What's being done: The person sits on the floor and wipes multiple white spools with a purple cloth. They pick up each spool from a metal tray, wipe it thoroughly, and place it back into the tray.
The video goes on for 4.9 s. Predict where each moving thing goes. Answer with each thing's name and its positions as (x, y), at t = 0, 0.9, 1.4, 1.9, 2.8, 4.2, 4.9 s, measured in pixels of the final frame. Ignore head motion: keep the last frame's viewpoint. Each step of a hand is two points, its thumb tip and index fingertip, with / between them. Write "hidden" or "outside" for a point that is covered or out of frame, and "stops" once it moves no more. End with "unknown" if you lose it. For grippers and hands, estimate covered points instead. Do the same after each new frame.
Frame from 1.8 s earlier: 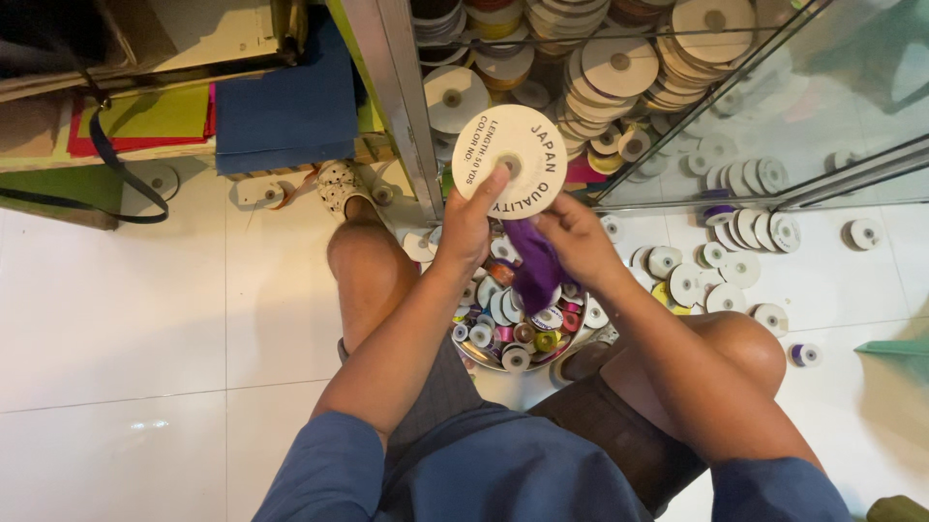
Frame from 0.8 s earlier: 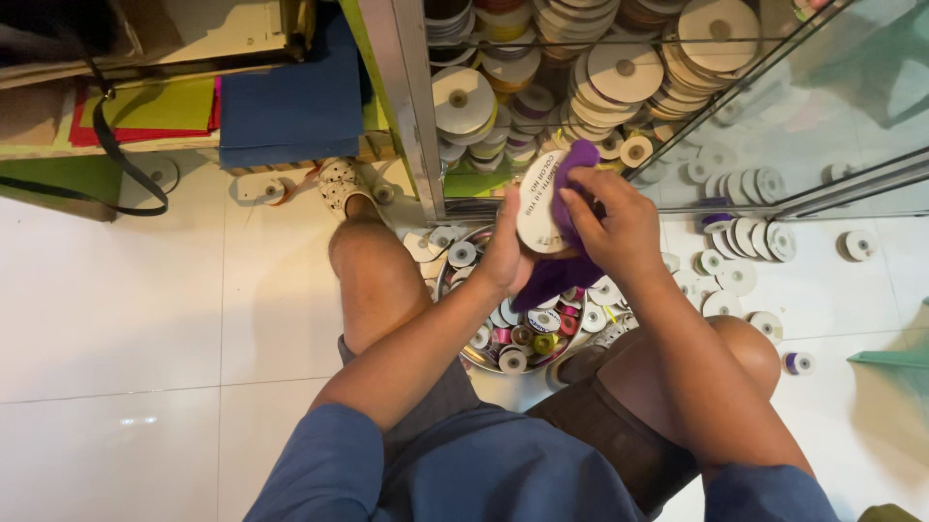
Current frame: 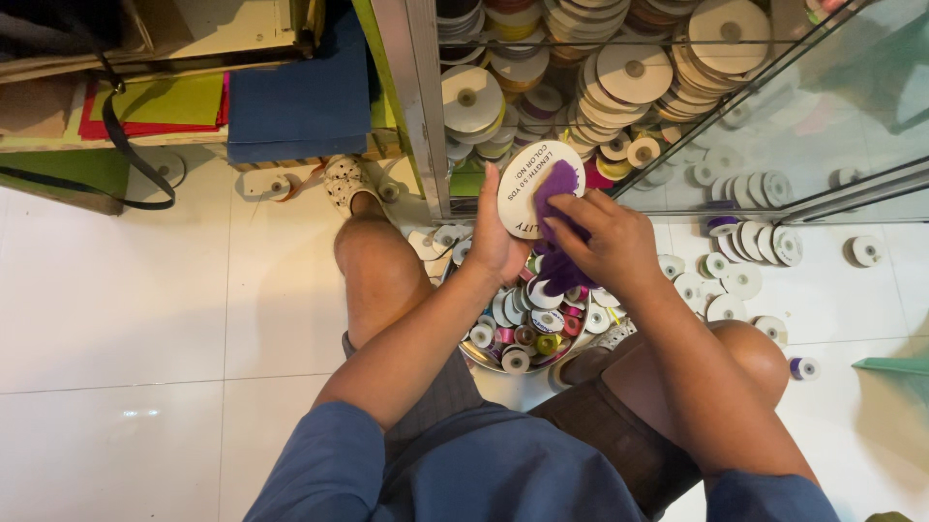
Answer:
white spool printed JAPAN QUALITY: (540, 190) (540, 187) (545, 194) (549, 218) (558, 203) (549, 203) (522, 180)
purple cloth: (560, 225) (556, 287) (577, 261) (579, 224) (551, 235) (592, 234) (582, 239)
left hand: (485, 176)/(545, 174) (522, 206)/(538, 203) (502, 185)/(549, 183) (525, 202)/(570, 207) (515, 198)/(561, 196) (507, 194)/(557, 190) (461, 161)/(524, 156)
right hand: (553, 228)/(553, 210) (553, 247)/(556, 211) (557, 235)/(554, 229) (559, 204)/(562, 195) (541, 241)/(538, 227) (581, 207)/(586, 184) (590, 213)/(577, 201)

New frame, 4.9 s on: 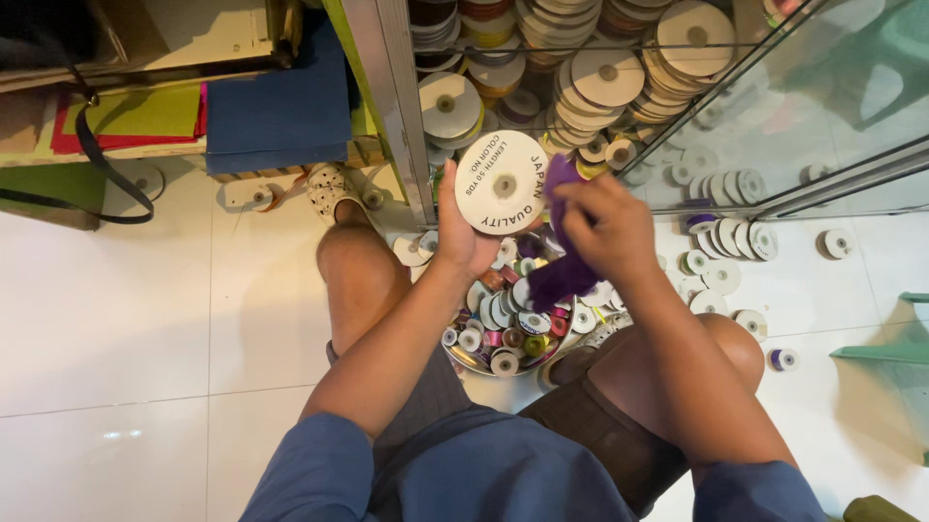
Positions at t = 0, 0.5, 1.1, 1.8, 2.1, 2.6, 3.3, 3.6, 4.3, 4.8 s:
white spool printed JAPAN QUALITY: (504, 184) (544, 191) (615, 78) stops
purple cloth: (563, 239) (586, 250) (568, 291) (631, 192) (601, 185) (517, 264) (516, 263) (518, 264) (564, 223) (527, 186)
plain white spool: hidden hidden hidden hidden hidden hidden hidden hidden (634, 157) (533, 169)
left hand: (441, 166)/(504, 160) (531, 201)/(530, 214) (596, 126)/(596, 130) (600, 280)/(606, 252) (554, 246)/(540, 215) (504, 284)/(509, 265) (505, 294)/(507, 276) (507, 296)/(511, 275) (554, 244)/(549, 218) (525, 179)/(503, 139)
right hand: (570, 214)/(557, 202) (580, 200)/(586, 205) (535, 272)/(553, 276) (665, 169)/(673, 152) (839, 149)/(851, 148) (724, 259)/(726, 252) (576, 286)/(568, 266) (581, 289)/(573, 266) (662, 151)/(674, 135) (551, 194)/(541, 156)

